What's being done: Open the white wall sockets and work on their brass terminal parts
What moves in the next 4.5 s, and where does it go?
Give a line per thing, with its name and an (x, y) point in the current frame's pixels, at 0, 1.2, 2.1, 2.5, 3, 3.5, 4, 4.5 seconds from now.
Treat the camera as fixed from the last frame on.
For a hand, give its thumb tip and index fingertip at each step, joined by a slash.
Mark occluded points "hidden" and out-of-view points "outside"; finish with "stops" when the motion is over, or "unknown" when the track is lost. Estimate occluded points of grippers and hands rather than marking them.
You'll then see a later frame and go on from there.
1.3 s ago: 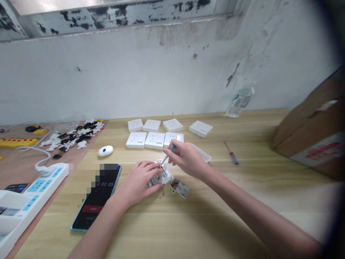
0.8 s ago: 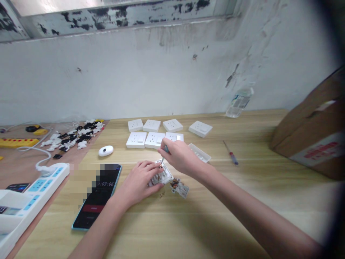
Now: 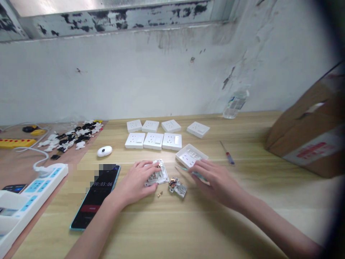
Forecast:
red and blue handled screwdriver: (228, 154) (175, 156) (172, 151) (173, 152) (173, 152) (170, 153) (166, 151) (167, 150)
left hand: (156, 183)/(163, 171) (164, 187)/(168, 174) (164, 187)/(168, 174) (164, 187)/(168, 174) (164, 187)/(168, 175) (162, 185)/(165, 174) (161, 192)/(161, 193) (167, 164)/(166, 167)
right hand: (193, 174)/(190, 174) (176, 148)/(176, 152) (172, 143)/(174, 149) (172, 143)/(173, 150) (172, 143)/(174, 149) (168, 149)/(166, 151) (167, 151)/(158, 149) (163, 151)/(157, 149)

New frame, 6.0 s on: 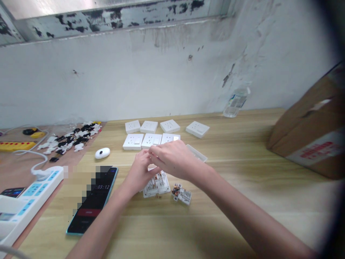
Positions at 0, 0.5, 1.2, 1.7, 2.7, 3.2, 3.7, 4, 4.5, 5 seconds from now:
red and blue handled screwdriver: hidden hidden hidden (158, 162) (176, 143) (159, 160) (158, 159) (155, 166) (158, 160) (154, 161)
left hand: (162, 166)/(163, 164) (161, 168)/(163, 160) (159, 168)/(160, 165) (159, 172)/(160, 165) (158, 178)/(156, 169) (156, 185)/(154, 177) (156, 186)/(154, 178) (157, 186)/(158, 179) (158, 172)/(160, 172) (155, 168)/(155, 166)
right hand: (157, 155)/(159, 159) (155, 155)/(159, 159) (152, 156)/(154, 158) (154, 153)/(152, 155) (172, 133)/(166, 133) (158, 151)/(150, 151) (157, 150)/(151, 151) (154, 161)/(145, 157) (155, 160)/(143, 149) (142, 158)/(145, 156)

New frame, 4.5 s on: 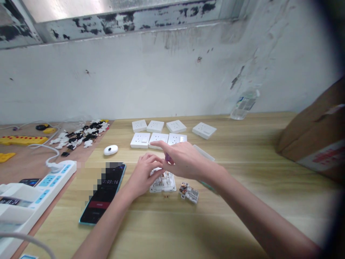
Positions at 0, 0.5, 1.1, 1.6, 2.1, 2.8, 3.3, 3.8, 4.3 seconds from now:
red and blue handled screwdriver: (167, 158) (163, 159) (165, 155) (165, 153) (166, 154) (164, 158) (163, 157) (173, 149) (219, 146)
left hand: (166, 170)/(167, 170) (163, 167)/(163, 164) (165, 182)/(163, 171) (163, 179)/(163, 170) (165, 167)/(165, 166) (165, 166)/(168, 162) (167, 169)/(170, 166) (166, 176)/(167, 172) (167, 171)/(164, 170)
right hand: (164, 158)/(153, 147) (152, 156)/(154, 154) (156, 150)/(168, 157) (159, 150)/(161, 153) (157, 155)/(157, 147) (157, 152)/(156, 151) (157, 153)/(156, 151) (166, 141)/(163, 138) (209, 135)/(206, 130)

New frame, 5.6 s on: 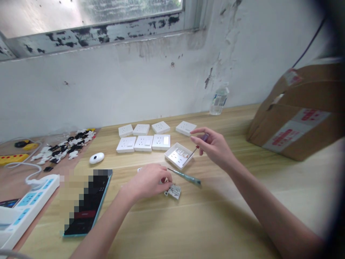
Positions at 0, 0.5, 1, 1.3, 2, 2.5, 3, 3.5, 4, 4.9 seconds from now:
red and blue handled screwdriver: (198, 145) (178, 149) (175, 150) (177, 153) (186, 149) (191, 149) stops
small brass terminal: hidden (152, 149) (154, 151) (154, 152) (167, 142) (176, 140) (177, 142) stops
left hand: (172, 183)/(172, 187) (155, 152)/(154, 150) (156, 153)/(157, 151) (156, 152)/(157, 151) (170, 143)/(172, 143) (178, 142)/(180, 142) (178, 144)/(181, 144) stops
right hand: (192, 137)/(191, 134) (184, 141)/(179, 148) (182, 144)/(176, 150) (178, 147)/(173, 153) (185, 150)/(187, 155) (190, 148)/(189, 156) (188, 152)/(189, 157) (188, 151)/(188, 158) (188, 151)/(190, 157) (188, 151)/(190, 156)

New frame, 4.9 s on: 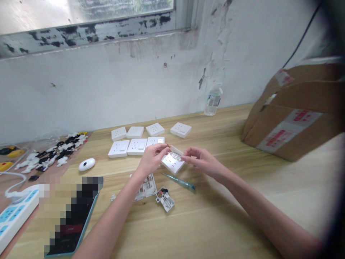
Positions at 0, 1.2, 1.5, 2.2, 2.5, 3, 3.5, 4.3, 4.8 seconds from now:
red and blue handled screwdriver: (184, 155) (185, 155) (184, 155) (187, 169) (179, 177) (179, 176) (175, 176) (176, 180) (176, 177)
small socket module with terminals: (166, 199) (166, 199) (168, 199) (172, 194) (172, 195) (171, 194) (170, 193) (170, 192) (168, 190)
left hand: (170, 149)/(172, 148) (165, 182)/(165, 180) (165, 191)/(165, 191) (172, 185)/(176, 187) (169, 187)/(170, 186) (164, 183)/(165, 185) (157, 177)/(160, 179) (173, 204)/(169, 182) (169, 200)/(169, 180)
right hand: (181, 155)/(184, 160) (181, 155)/(185, 160) (181, 157)/(183, 161) (177, 179)/(181, 180) (174, 188)/(176, 185) (173, 182)/(176, 185) (169, 183)/(172, 186) (170, 183)/(174, 186) (170, 180)/(176, 185)

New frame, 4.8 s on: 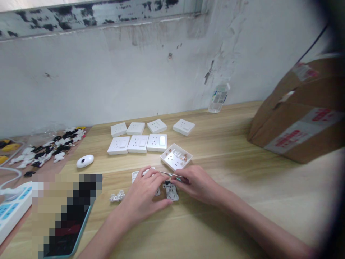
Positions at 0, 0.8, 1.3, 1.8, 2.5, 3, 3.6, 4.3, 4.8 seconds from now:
red and blue handled screwdriver: (178, 177) (178, 178) (178, 178) (178, 176) (177, 177) (178, 177) (178, 175) (183, 165) (187, 160)
white socket inner base plate: (139, 178) (139, 178) (139, 178) (139, 178) (139, 178) (139, 178) (139, 178) (139, 178) (152, 184)
left hand: (171, 202)/(171, 180) (170, 201)/(170, 183) (171, 201)/(172, 185) (171, 202)/(172, 184) (172, 201)/(172, 185) (171, 200)/(171, 184) (171, 200)/(172, 187) (172, 199)/(173, 184) (161, 183)/(164, 172)
right hand: (172, 180)/(179, 185) (174, 181)/(177, 185) (174, 181)/(176, 184) (175, 179)/(177, 183) (174, 181)/(175, 185) (175, 180)/(174, 181) (175, 181)/(173, 181) (183, 167)/(173, 165) (184, 161)/(175, 157)

